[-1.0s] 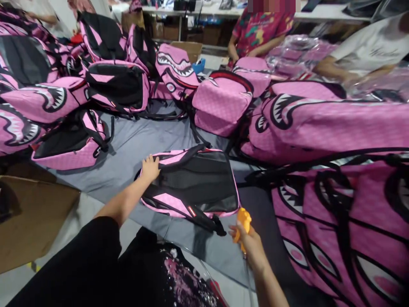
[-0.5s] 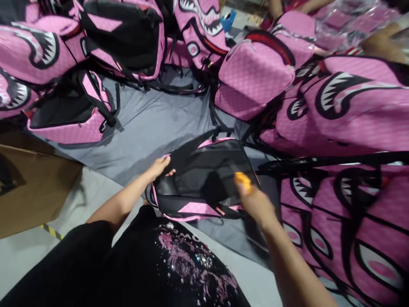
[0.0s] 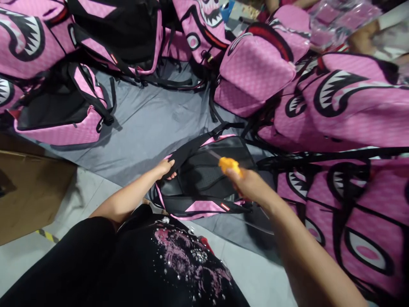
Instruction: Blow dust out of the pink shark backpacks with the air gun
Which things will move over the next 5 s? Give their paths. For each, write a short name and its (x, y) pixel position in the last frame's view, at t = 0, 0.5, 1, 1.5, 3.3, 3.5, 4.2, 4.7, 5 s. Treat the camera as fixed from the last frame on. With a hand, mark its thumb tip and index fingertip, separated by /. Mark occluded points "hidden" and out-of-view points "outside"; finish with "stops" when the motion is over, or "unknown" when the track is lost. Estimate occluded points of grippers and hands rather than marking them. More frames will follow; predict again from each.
orange air gun: (229, 166) (223, 163) (220, 158) (233, 176) hidden (246, 244) (191, 247) (191, 215) (202, 222)
pink shark backpack: (203, 177) (210, 176) (208, 175) (206, 176) (212, 178) (211, 173) (212, 174) (212, 175) (219, 175)
left hand: (174, 160)/(176, 166) (179, 164)/(178, 171) (178, 166)/(177, 174) (189, 174)/(185, 162) (200, 195)/(198, 197) (192, 177)/(196, 187) unknown
right hand: (224, 168)/(229, 181) (215, 170)/(218, 176) (214, 165)/(220, 168) (231, 179)/(235, 187) unknown

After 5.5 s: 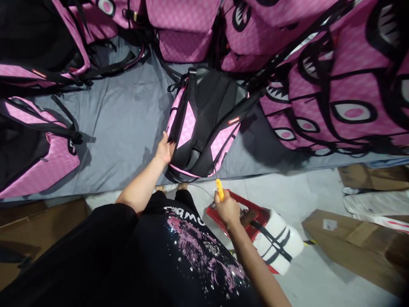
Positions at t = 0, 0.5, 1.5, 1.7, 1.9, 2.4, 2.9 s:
orange air gun: (220, 189) (198, 202) (202, 202) (203, 202) (201, 201) (216, 188) (216, 194)
pink shark backpack: (206, 125) (204, 127) (209, 118) (209, 117) (208, 117) (211, 118) (211, 123)
left hand: (164, 130)/(184, 136) (189, 146)/(182, 140) (181, 175)/(188, 164) (181, 176)/(186, 164) (191, 171)/(186, 161) (190, 171)/(195, 169) (190, 182)/(199, 177)
right hand: (218, 193)/(222, 193) (195, 206)/(198, 204) (198, 205)/(201, 201) (198, 205)/(200, 201) (197, 203)/(199, 200) (212, 185)/(210, 192) (214, 197)/(214, 203)

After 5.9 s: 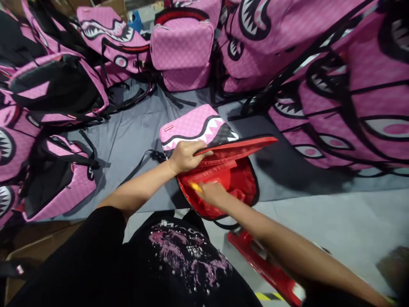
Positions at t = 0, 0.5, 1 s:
pink shark backpack: (208, 158) (187, 161) (181, 161)
left hand: (211, 153)/(203, 156) (174, 147)/(169, 161) (173, 142)/(170, 155)

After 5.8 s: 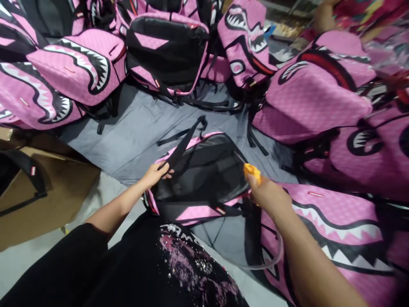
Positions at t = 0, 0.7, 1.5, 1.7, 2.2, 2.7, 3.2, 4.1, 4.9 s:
orange air gun: hidden (259, 192) (307, 232) (282, 244) (201, 235) (204, 227) (207, 246) (169, 240) (184, 253)
pink shark backpack: (199, 179) (203, 180) (214, 180) (216, 180) (212, 180) (216, 180) (215, 178) (208, 182) (199, 172)
left hand: (170, 163)/(172, 165) (188, 192)/(192, 179) (210, 206)/(214, 194) (214, 215)/(218, 199) (175, 173)/(178, 176) (180, 169)/(190, 179) (177, 164)/(192, 178) (181, 218)/(197, 211) (171, 238)/(173, 229)

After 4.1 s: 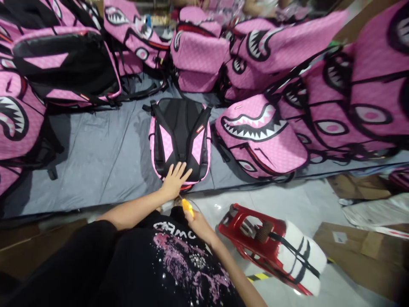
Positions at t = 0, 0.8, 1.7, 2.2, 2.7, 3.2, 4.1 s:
orange air gun: (187, 207) (203, 206) (202, 191) (201, 184) (207, 145) (204, 161) (194, 166)
pink shark backpack: (180, 142) (169, 139) (211, 142) (193, 137) (180, 144) (185, 136) (191, 129)
left hand: (182, 183)/(188, 169) (185, 199)/(182, 193) (214, 150)/(219, 148) (195, 130)/(194, 134) (166, 125)/(165, 134) (191, 125)/(185, 134) (213, 128)/(198, 131)
right hand: (187, 209)/(186, 217) (204, 209)/(201, 211) unknown

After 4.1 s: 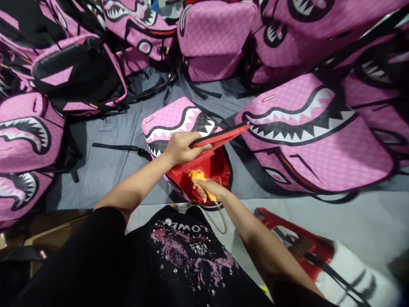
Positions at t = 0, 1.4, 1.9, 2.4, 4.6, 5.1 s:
orange air gun: (199, 180) (220, 161) (219, 163) (219, 166) (205, 173) (202, 178)
pink shark backpack: (187, 147) (168, 156) (177, 160) (191, 151) (181, 140) (190, 132)
left hand: (211, 149)/(197, 147) (184, 150)/(178, 151) (212, 179)/(214, 171) (200, 206)/(201, 206) (178, 135)/(173, 142) (176, 126)/(170, 132)
right hand: (193, 180)/(197, 187) (215, 165)/(226, 171) unknown

